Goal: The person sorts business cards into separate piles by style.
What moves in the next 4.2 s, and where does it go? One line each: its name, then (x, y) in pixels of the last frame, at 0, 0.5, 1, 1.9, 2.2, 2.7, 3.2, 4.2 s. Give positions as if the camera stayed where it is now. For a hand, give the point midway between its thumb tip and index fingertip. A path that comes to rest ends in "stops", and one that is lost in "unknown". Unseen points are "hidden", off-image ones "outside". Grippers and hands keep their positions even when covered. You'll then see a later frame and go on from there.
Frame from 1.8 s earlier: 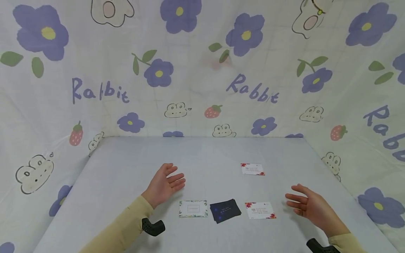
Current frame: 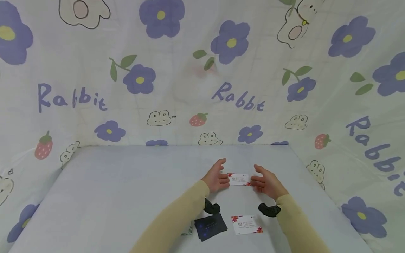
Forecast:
white business card with red flowers: (239, 180) (239, 179) (240, 179) (241, 181) (242, 182) (244, 194) (245, 210) (248, 225)
left hand: (226, 161) (225, 162) (224, 161) (225, 162) (227, 162) (227, 172) (228, 186) (231, 200)
right hand: (253, 163) (251, 163) (253, 163) (255, 165) (256, 165) (259, 173) (262, 186) (263, 198)

